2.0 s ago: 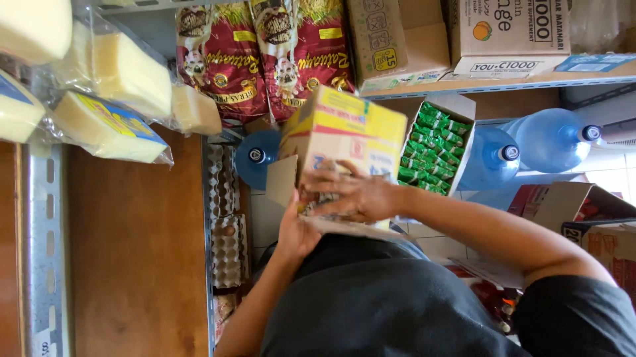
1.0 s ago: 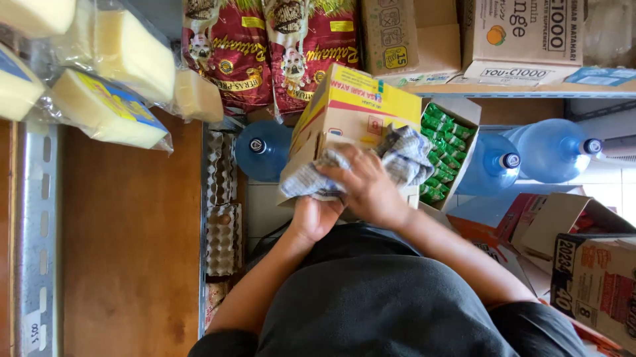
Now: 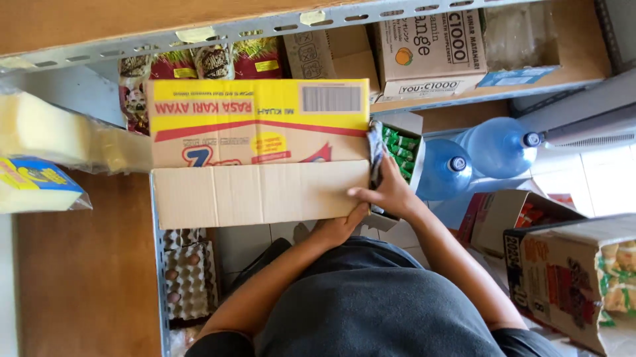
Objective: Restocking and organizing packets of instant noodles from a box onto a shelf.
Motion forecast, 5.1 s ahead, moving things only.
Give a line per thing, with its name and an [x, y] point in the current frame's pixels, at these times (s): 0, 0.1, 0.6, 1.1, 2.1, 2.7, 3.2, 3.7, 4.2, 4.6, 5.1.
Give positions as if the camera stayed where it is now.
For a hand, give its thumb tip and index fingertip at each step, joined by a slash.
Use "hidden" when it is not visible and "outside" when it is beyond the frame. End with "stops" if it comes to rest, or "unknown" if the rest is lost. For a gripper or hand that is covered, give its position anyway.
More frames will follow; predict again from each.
yellow Sukses's cardboard noodle box: [260, 151] [273, 150] [328, 149] [335, 134] [376, 131] [376, 139] [392, 133] [385, 142] [389, 146] [398, 158] [373, 165]
grey checked cloth: [377, 154] [392, 165] [448, 154] [444, 167] [490, 137] [462, 162] [423, 179] [432, 212] [443, 187] [416, 175] [433, 113]
left hand: [366, 208]/[368, 203] [380, 212]/[378, 195] [414, 209]/[413, 206] [436, 195]/[438, 186] [316, 174]/[341, 153] [310, 177]/[334, 156] [325, 174]/[352, 160] [331, 159]/[359, 146] [326, 160]/[351, 144] [335, 178]/[349, 161] [313, 171]/[337, 161]
right hand: [354, 189]/[375, 147] [378, 173]/[383, 151] [446, 151]/[462, 144] [425, 191]/[433, 163] [480, 166]/[501, 125] [469, 155]/[464, 134] [436, 189]/[434, 158] [428, 210]/[419, 197] [414, 177]/[406, 155] [388, 188]/[374, 168] [381, 119]/[385, 93]

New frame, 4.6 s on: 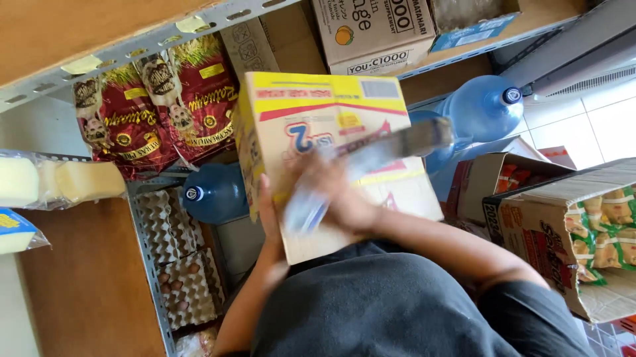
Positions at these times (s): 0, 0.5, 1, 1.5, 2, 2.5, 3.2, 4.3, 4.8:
yellow Sukses's cardboard noodle box: [333, 159] [314, 168] [284, 161] [275, 156] [310, 128] [323, 133] [334, 165] [279, 161] [266, 149]
grey checked cloth: [353, 174] [380, 100] [376, 181] [371, 175] [392, 171] [431, 168] [349, 124] [447, 126] [442, 93]
left hand: [270, 190]/[285, 169] [252, 185]/[277, 170] [257, 168]/[288, 149] [311, 168]/[323, 159] [298, 194]/[315, 165] [291, 177]/[301, 158] [320, 213]/[326, 199] [157, 202]/[177, 169] [180, 189]/[199, 159]
right hand: [328, 191]/[308, 173] [329, 115]/[327, 89] [384, 203]/[378, 186] [367, 191]/[376, 135] [374, 171]/[370, 160] [418, 165]/[426, 142] [327, 121]/[330, 73] [445, 111]/[444, 107] [423, 103]/[453, 69]

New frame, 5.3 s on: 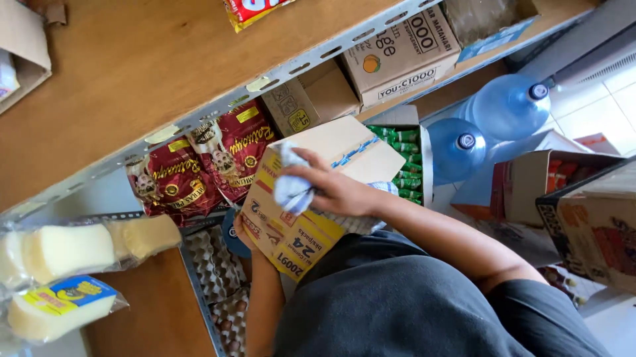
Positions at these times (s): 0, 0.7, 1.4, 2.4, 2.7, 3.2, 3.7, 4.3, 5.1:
yellow Sukses's cardboard noodle box: [318, 193] [313, 193] [309, 198] [375, 123] [378, 127] [404, 110] [363, 138] [335, 176] [267, 212]
grey checked cloth: [313, 193] [331, 171] [402, 180] [449, 204] [436, 171] [454, 191] [439, 215] [476, 175] [369, 199]
left hand: [239, 214]/[256, 191] [232, 209]/[256, 186] [230, 211]/[241, 198] [332, 101]/[337, 83] [309, 114]/[315, 84] [337, 199]/[280, 171] [276, 187]/[257, 167] [307, 182]/[318, 162] [301, 271]/[295, 268]
right hand: [315, 198]/[287, 169] [328, 161]/[315, 137] [415, 172]/[413, 170] [409, 146]/[425, 120] [435, 133]/[435, 131] [464, 147]/[458, 149] [447, 198]/[443, 193] [390, 186]/[393, 148] [351, 194]/[359, 191]

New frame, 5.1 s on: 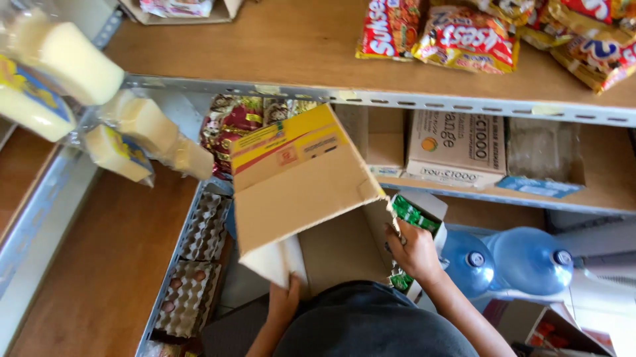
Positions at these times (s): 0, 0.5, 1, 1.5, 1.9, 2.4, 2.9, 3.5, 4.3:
yellow Sukses's cardboard noodle box: [313, 203] [231, 140] [250, 57] [266, 5] outside outside outside outside outside
grey checked cloth: [399, 243] [404, 218] [389, 150] [350, 104] [374, 89] [398, 90] [420, 146] [451, 222] [434, 197]
left hand: [296, 276]/[293, 271] [211, 233]/[202, 226] [189, 94]/[183, 87] [225, 44]/[221, 28] [263, 38]/[256, 16] [286, 19]/[275, 17] [298, 35]/[286, 23] [294, 35]/[265, 10] [400, 220]/[408, 213]
right hand: [388, 230]/[394, 232] [379, 196]/[384, 196] [365, 47]/[376, 60] outside outside outside unknown

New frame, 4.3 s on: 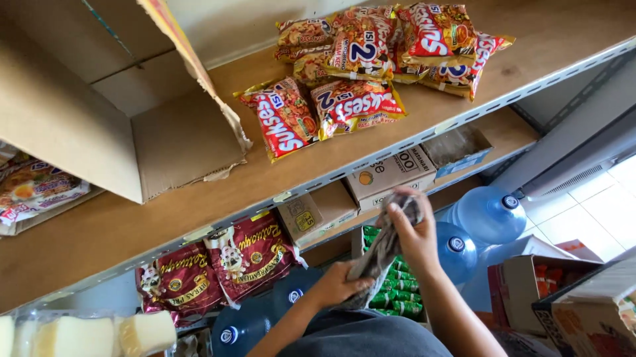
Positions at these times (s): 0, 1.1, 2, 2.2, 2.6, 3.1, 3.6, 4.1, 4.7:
grey checked cloth: [383, 248] [457, 213] [419, 190] [365, 217] [333, 246] [330, 244] [395, 233] [409, 239] [426, 125]
red Sukses's noodle packet: [280, 119] [280, 119] [282, 211] [306, 230] [276, 270] [265, 272] [188, 105] [199, 98] [193, 101]
left hand: [367, 281]/[368, 266] [292, 156]/[273, 162] [228, 239]/[229, 232] [266, 252]/[267, 245] [231, 282]/[234, 274] [239, 302]/[237, 263] [175, 116]/[161, 101] [190, 106]/[175, 92] [187, 100]/[138, 82]
right hand: [391, 208]/[398, 191] [462, 197]/[469, 180] [447, 178]/[444, 156] [355, 245]/[347, 214] [313, 261]/[308, 212] [317, 238]/[316, 210] [391, 214]/[392, 189] [406, 219]/[411, 199] [385, 76]/[402, 48]

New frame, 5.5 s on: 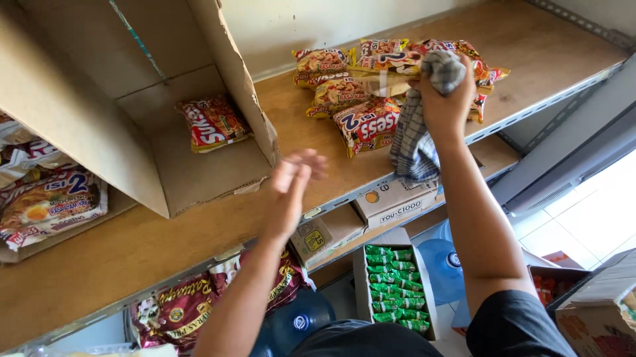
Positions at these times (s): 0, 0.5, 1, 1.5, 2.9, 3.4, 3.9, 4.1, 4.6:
yellow Sukses's cardboard noodle box: [149, 99] [149, 99] [149, 99] [149, 99] [194, 120] [191, 108] [186, 104] [184, 103] [174, 99]
grey checked cloth: [425, 119] [429, 208] [351, 244] [309, 293] [212, 278] [209, 274] [211, 273] [211, 271] [206, 276]
red Sukses's noodle packet: [390, 71] [362, 152] [326, 248] [256, 290] [132, 142] [167, 145] [163, 141] [165, 137] [166, 144]
left hand: [303, 167]/[308, 154] [323, 150]/[355, 146] [329, 262]/[306, 215] [218, 301]/[248, 252] [165, 202]/[132, 199] [164, 201]/[145, 198] [169, 200]/[160, 208] [172, 200]/[165, 209] [173, 203]/[163, 211]
right hand: [423, 73]/[441, 55] [414, 193]/[423, 179] [337, 263]/[326, 221] [294, 293]/[302, 263] [155, 166]/[151, 124] [189, 153]/[155, 130] [180, 174]/[151, 139] [182, 166]/[154, 143] [211, 211]/[191, 178]

